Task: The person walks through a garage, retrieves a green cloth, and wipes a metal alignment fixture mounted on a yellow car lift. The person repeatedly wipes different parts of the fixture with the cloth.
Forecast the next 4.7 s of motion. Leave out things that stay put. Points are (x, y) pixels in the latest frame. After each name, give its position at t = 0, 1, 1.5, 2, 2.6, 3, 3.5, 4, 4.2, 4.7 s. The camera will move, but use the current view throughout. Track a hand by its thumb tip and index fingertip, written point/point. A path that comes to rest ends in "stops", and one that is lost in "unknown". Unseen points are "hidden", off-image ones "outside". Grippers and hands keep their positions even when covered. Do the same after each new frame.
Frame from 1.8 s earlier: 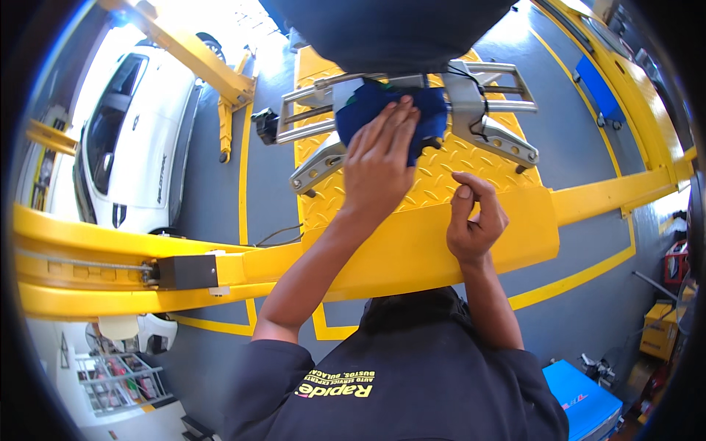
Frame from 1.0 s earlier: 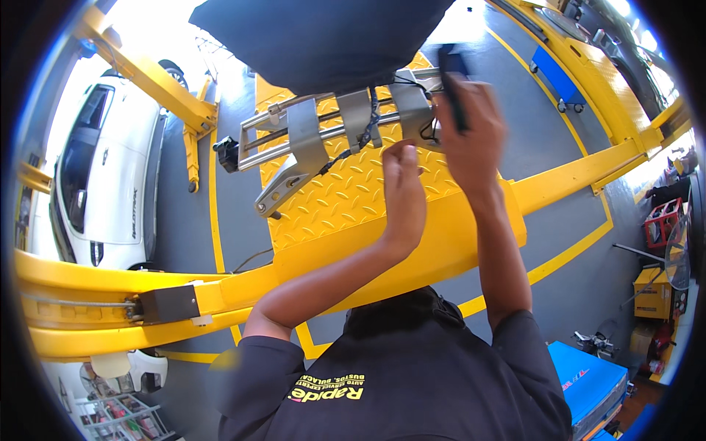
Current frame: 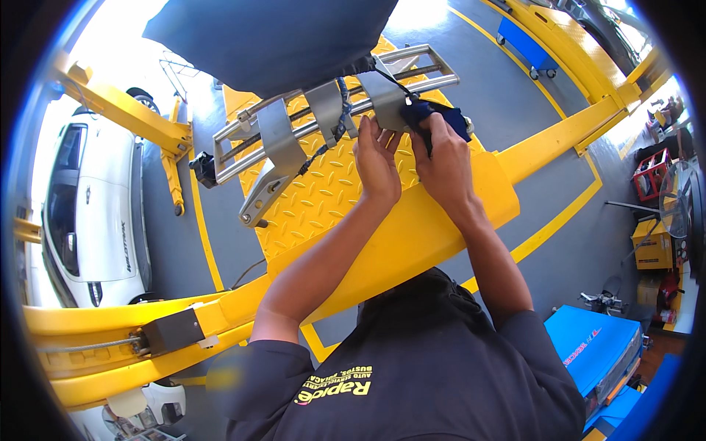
blue and green cloth: (432, 118) (459, 123) (442, 125) (481, 153) (456, 152) (466, 124) (441, 114) (456, 116) (445, 118) (439, 115)
metal alignment fixture with black cover: (329, 112) (331, 112) (332, 111) (327, 113) (331, 111) (332, 109) (330, 108) (331, 111) (329, 114) (348, 104)
left hand: (362, 119)/(384, 108) (395, 120)/(412, 121) (397, 125)/(412, 126) (397, 126)/(412, 125) (392, 127)/(405, 126) (394, 128)/(407, 124) (395, 130)/(411, 130) (376, 137)/(386, 130) (365, 147)/(373, 137) (378, 126)/(377, 115)
right hand: (415, 133)/(421, 123) (434, 136)/(444, 121) (423, 150)/(433, 122) (487, 138)/(492, 139) (469, 141)/(475, 139) (459, 143)/(467, 140) (445, 116)/(453, 114) (467, 141)/(425, 105) (455, 129)/(408, 113) (451, 107)/(420, 117)

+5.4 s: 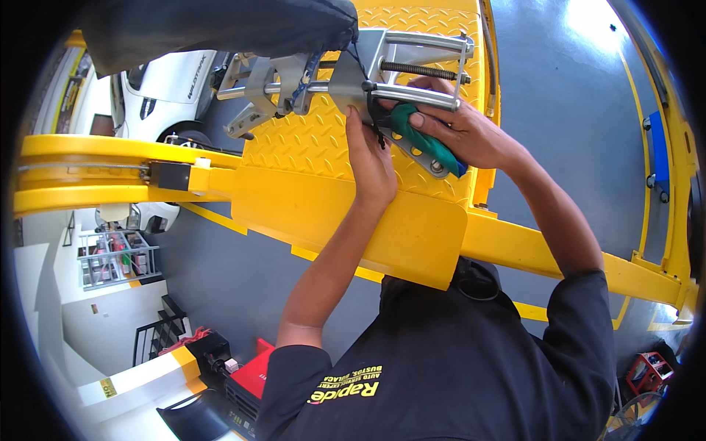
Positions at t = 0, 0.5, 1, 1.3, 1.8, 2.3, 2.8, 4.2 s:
blue and green cloth: (421, 135) (423, 133) (414, 135) (412, 133) (397, 143) (421, 124) (425, 119) (436, 120)
metal alignment fixture with black cover: (303, 83) (300, 87) (311, 74) (305, 75) (303, 78) (328, 71) (307, 83) (305, 81)
right hand: (418, 125)/(400, 109) (416, 114)/(407, 104) (398, 119)/(394, 101) (393, 117)/(383, 104) (386, 121)/(377, 100) (410, 113)/(404, 90) (402, 104)/(399, 89) (409, 107)/(403, 90)

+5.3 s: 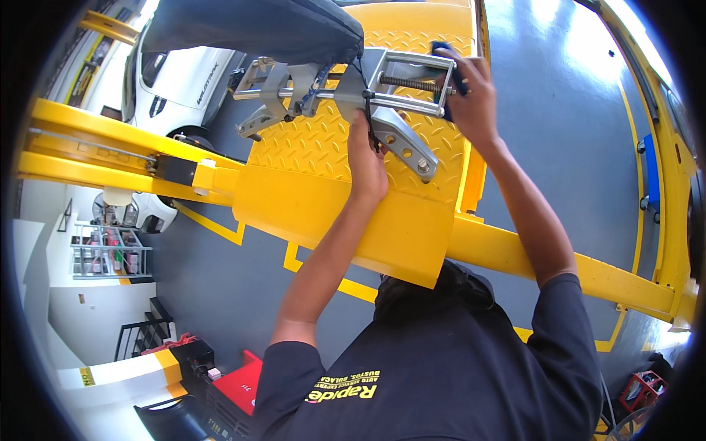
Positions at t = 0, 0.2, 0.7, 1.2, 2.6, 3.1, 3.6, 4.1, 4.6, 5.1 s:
blue and green cloth: (447, 68) (419, 65) (439, 65) (457, 74) (380, 92) (390, 107) (405, 101) (361, 83) (338, 92) (416, 79)
metal alignment fixture with black cover: (313, 90) (308, 94) (310, 87) (311, 86) (314, 85) (317, 86) (338, 83) (359, 81) (345, 82) (357, 81)
left hand: (359, 113)/(375, 106) (382, 122)/(376, 109) (386, 119)/(379, 105) (389, 118)/(383, 105) (377, 115)/(381, 103) (377, 118)/(385, 108) (394, 129)/(409, 129) (403, 141)/(416, 133) (395, 142)/(403, 127) (403, 133)/(416, 137)
right hand: (439, 79)/(438, 57) (411, 97)/(406, 67) (433, 92)/(417, 68) (419, 97)/(408, 80) (373, 99)/(395, 91) (380, 97)/(402, 95) (404, 99)/(415, 92) (360, 79)/(380, 55) (344, 100)/(340, 83) (412, 66)/(420, 75)

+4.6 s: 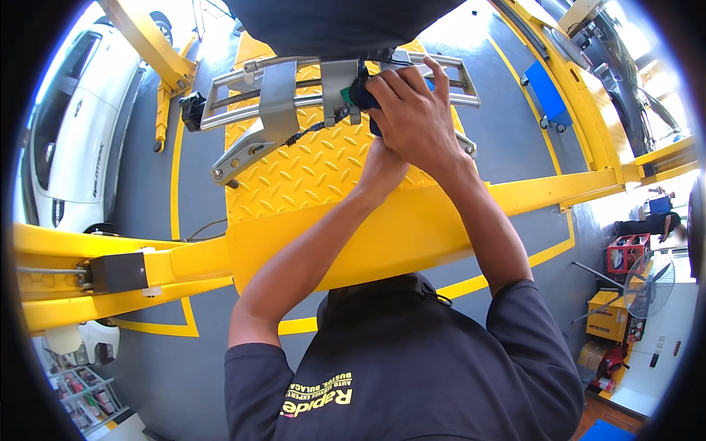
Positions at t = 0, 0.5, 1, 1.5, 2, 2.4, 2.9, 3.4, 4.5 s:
blue and green cloth: (366, 97) (495, 80) (386, 98) (301, 110) (309, 108) (353, 97) (307, 178) (413, 69) (460, 39)
left hand: (419, 140)/(411, 127) (428, 130)/(428, 133) (428, 129)/(421, 115) (432, 132)/(428, 125) (436, 135)/(426, 128) (428, 129)/(422, 115) (418, 131)/(415, 126) (419, 134)/(419, 138) (422, 132)/(422, 138)
right hand: (372, 105)/(372, 87) (504, 73)/(488, 77) (384, 86)/(391, 71) (327, 108)/(318, 90) (319, 96)/(315, 80) (370, 71)/(380, 46) (326, 160)/(311, 135) (411, 63)/(409, 47) (464, 9)/(460, 16)

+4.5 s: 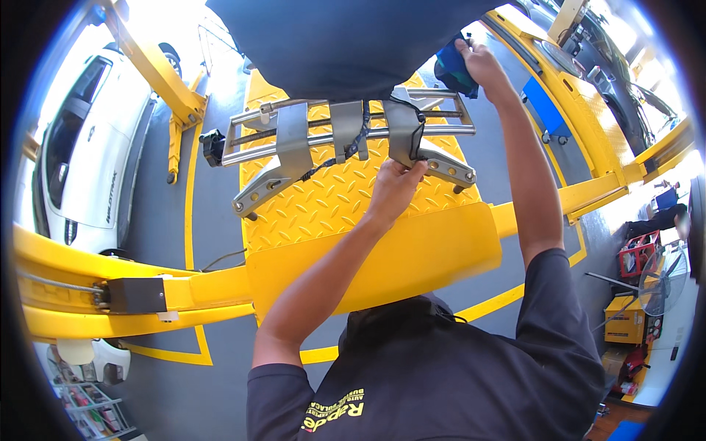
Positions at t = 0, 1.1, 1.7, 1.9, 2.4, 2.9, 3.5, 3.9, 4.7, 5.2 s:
blue and green cloth: (455, 68) (385, 128) (414, 138) (425, 168) (431, 156) (418, 178) (295, 250) (185, 183) (209, 158) (160, 144)
metal alignment fixture with black cover: (347, 130) (352, 126) (348, 127) (345, 128) (345, 129) (346, 129) (346, 129) (346, 129) (348, 135) (324, 93)
left hand: (425, 162)/(425, 168) (421, 172)/(417, 159) (413, 169)/(416, 163) (409, 173)/(415, 162) (405, 159)/(414, 153) (405, 179)/(402, 164) (269, 257)/(282, 211) (154, 178)/(165, 156) (212, 146)/(206, 129) (164, 138)/(168, 116)
right hand: (455, 38)/(453, 45) (394, 138)/(390, 119) (417, 163)/(412, 148) (425, 188)/(423, 175) (438, 175)/(437, 160) (432, 171)/(435, 154) (375, 211)/(369, 203) (489, 81)/(474, 77) (478, 106)/(469, 129) (504, 55)/(496, 89)

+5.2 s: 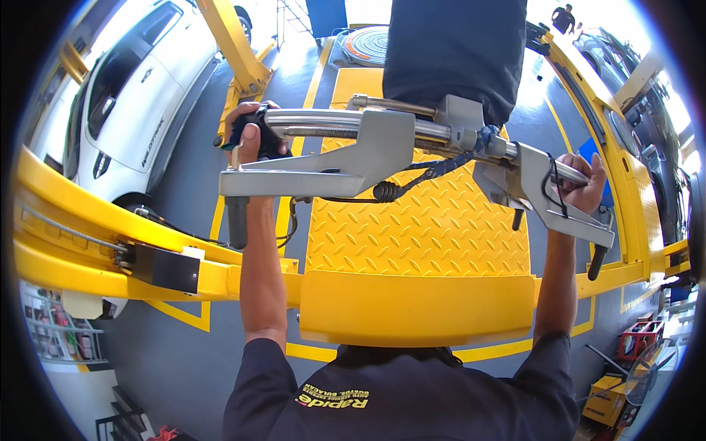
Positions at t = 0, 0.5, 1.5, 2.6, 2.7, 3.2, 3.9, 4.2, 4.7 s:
blue and green cloth: (240, 135) (265, 181) (297, 188) (261, 206) (285, 193) (343, 194) (339, 212) (333, 190) (337, 205)
metal alignment fixture with black cover: (441, 146) (430, 147) (424, 165) (434, 160) stops
left hand: (248, 130)/(255, 104) (245, 145)/(251, 130) (285, 150)/(292, 148) (208, 188)/(246, 150) (238, 186)/(254, 140) (353, 189)/(346, 177) (346, 197)/(350, 183) (326, 193)/(331, 175) (331, 211)/(338, 193)
right hand: (598, 154)/(580, 184) (558, 124)/(554, 118) (528, 134)/(520, 131) unknown

